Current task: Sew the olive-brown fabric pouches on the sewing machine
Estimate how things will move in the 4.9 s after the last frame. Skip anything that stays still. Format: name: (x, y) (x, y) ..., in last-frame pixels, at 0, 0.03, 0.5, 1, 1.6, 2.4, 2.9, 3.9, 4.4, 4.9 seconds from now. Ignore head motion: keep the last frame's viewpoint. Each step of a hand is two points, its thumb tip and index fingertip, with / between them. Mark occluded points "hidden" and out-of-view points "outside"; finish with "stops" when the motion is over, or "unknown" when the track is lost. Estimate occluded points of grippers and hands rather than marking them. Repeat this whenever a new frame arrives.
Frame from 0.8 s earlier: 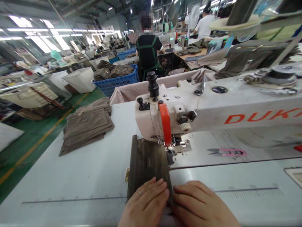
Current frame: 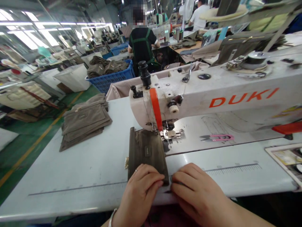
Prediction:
olive-brown fabric pouch: (148, 157) (148, 157) (146, 156) (145, 146) (143, 131) (143, 128) (136, 135) (137, 145) (136, 139) (137, 140)
left hand: (160, 180)/(166, 179) (160, 180)/(166, 179) (165, 185)/(168, 184) (163, 173)/(164, 167) (156, 145)/(162, 145) (156, 138)/(158, 137) (154, 144)/(160, 139) (158, 159)/(164, 150) (158, 148)/(160, 144) (157, 149)/(159, 142)
right hand: (177, 193)/(173, 194) (177, 193)/(173, 194) (176, 191)/(171, 189) (171, 170)/(164, 168) (167, 152)/(159, 149) (167, 147)/(160, 145) (169, 149)/(161, 146) (174, 152)/(159, 148) (173, 147)/(163, 144) (173, 146)/(165, 145)

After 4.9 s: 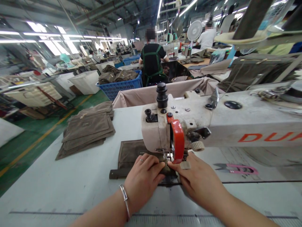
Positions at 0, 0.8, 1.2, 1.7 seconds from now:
olive-brown fabric pouch: (140, 160) (141, 154) (143, 149) (140, 153)
left hand: (163, 174)/(166, 164) (166, 169)/(169, 165) (159, 168)/(164, 164) (166, 165)/(170, 167)
right hand: (182, 172)/(172, 169) (180, 174)/(170, 169) (181, 164)/(186, 173) (173, 169)/(168, 168)

